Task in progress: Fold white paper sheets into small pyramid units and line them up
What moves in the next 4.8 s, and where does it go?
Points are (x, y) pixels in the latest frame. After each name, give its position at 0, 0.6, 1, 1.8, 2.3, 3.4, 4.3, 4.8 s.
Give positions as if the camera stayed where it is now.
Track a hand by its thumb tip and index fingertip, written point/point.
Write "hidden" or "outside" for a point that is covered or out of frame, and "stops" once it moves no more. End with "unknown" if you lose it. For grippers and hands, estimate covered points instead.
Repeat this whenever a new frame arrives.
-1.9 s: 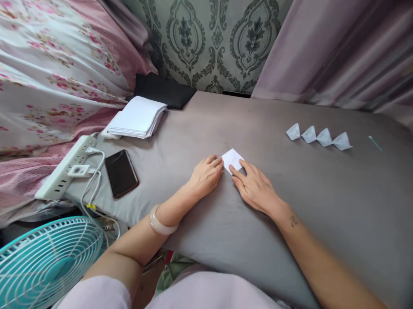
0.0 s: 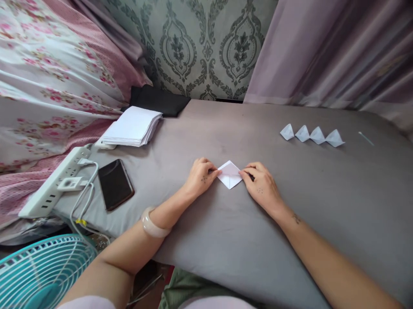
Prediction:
left hand: (220, 171)/(218, 172) (218, 169)/(215, 173) (218, 168)/(214, 172) (218, 168)/(213, 173) (217, 169)/(230, 169) (214, 167)/(211, 171) (219, 174)/(234, 172) (216, 176)/(233, 173)
right hand: (241, 171)/(239, 175) (241, 170)/(242, 175) (241, 171)/(243, 176) (240, 170)/(244, 176) (243, 171)/(247, 173) (228, 180)/(224, 169) (236, 175)/(229, 175) (252, 180)/(238, 177)

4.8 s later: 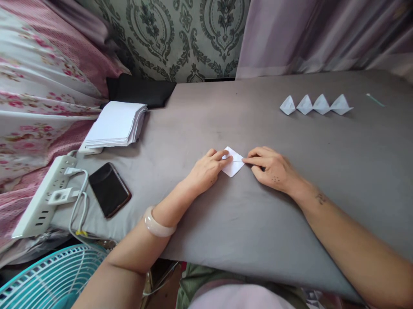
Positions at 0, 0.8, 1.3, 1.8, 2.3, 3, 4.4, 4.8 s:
small folded white paper: (232, 161) (228, 161) (232, 161) (227, 159) (233, 150) (231, 156) stops
left hand: (215, 166)/(233, 159) (218, 157)/(218, 153) (225, 159)/(222, 159) (220, 146)/(220, 145) (229, 159)/(227, 156) (223, 162)/(227, 164) (220, 157)/(216, 162) (219, 157)/(215, 161)
right hand: (255, 164)/(240, 163) (240, 168)/(229, 160) (236, 157)/(237, 146) (231, 161)/(231, 155) (232, 157)/(233, 148) (241, 162)/(235, 163) (239, 154)/(244, 160) (239, 154)/(244, 161)

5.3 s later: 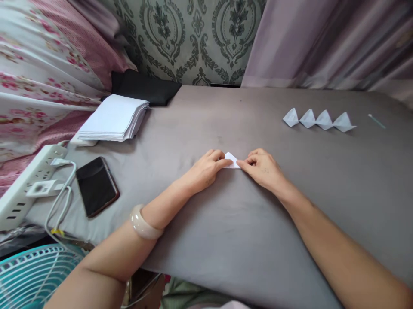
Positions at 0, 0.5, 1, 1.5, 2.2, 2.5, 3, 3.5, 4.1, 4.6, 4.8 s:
left hand: (218, 165)/(234, 165) (219, 165)/(233, 165) (217, 166)/(234, 165) (217, 165)/(233, 165) (219, 163)/(218, 155) (203, 154)/(203, 161) (214, 163)/(210, 167) (214, 164)/(222, 156) (216, 163)/(231, 164) (228, 162)/(229, 156) (228, 164)/(229, 155)
right hand: (239, 161)/(244, 169) (243, 163)/(246, 171) (242, 164)/(246, 171) (247, 164)/(249, 165) (229, 178)/(225, 167) (229, 174)/(225, 168) (234, 172)/(225, 166) (234, 176)/(227, 169) (234, 175)/(227, 169) (233, 169)/(230, 167) (234, 166)/(236, 156)

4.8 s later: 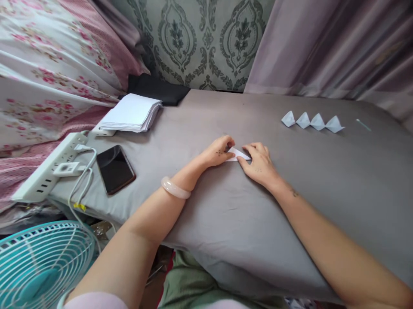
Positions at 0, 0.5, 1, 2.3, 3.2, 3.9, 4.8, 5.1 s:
small folded white paper: (236, 154) (236, 156) (249, 151) (245, 142) (247, 142) (244, 136) (248, 141) (248, 144)
left hand: (232, 155)/(234, 147) (241, 154)/(244, 141) (253, 155)/(245, 150) (245, 147)/(241, 148) (246, 148)/(240, 148) (242, 144)/(239, 141) (245, 146)/(242, 144) (243, 134)/(247, 143)
right hand: (238, 157)/(239, 149) (239, 159)/(243, 155) (255, 144)/(255, 139) (250, 145)/(246, 150) (252, 145)/(250, 151) (252, 146)/(252, 135) (251, 140)/(247, 144) (256, 144)/(248, 148)

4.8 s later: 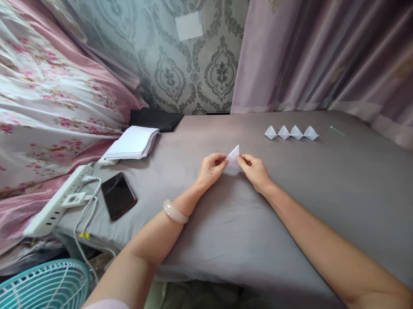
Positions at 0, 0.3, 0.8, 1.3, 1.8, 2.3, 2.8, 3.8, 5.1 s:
small folded white paper: (234, 157) (233, 160) (236, 164) (233, 159) (234, 156) (230, 161) (234, 164) (229, 158) (229, 170)
left hand: (231, 161)/(229, 160) (227, 152)/(233, 159) (232, 161)/(229, 167) (234, 161)/(226, 161) (233, 159)/(228, 146) (231, 156)/(230, 157) (233, 163)/(231, 163) (233, 162)/(226, 167) (225, 169)/(227, 167)
right hand: (236, 156)/(234, 159) (238, 159)/(233, 163) (242, 157)/(236, 165) (238, 158)/(238, 158) (237, 158)/(238, 154) (233, 162)/(233, 157) (237, 154)/(233, 160) (241, 150)/(234, 161) (235, 170)/(232, 170)

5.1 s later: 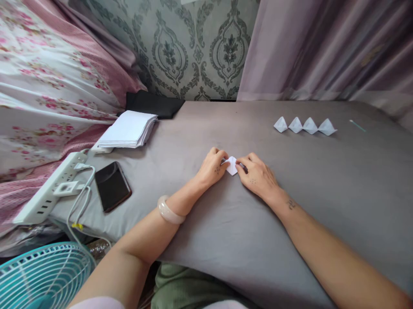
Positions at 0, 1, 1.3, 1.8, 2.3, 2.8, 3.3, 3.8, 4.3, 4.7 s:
left hand: (228, 163)/(230, 161) (227, 166)/(226, 172) (226, 164)/(227, 167) (225, 162)/(224, 166) (225, 161)/(222, 165) (225, 161)/(222, 164) (226, 161)/(233, 161) stops
right hand: (238, 165)/(236, 164) (238, 170)/(235, 170) (239, 166)/(236, 168) (238, 162)/(238, 166) (238, 161)/(241, 167) (237, 160)/(241, 167) (246, 153)/(243, 165) (239, 162)/(242, 168) (254, 154)/(252, 153) (249, 164)/(238, 160)

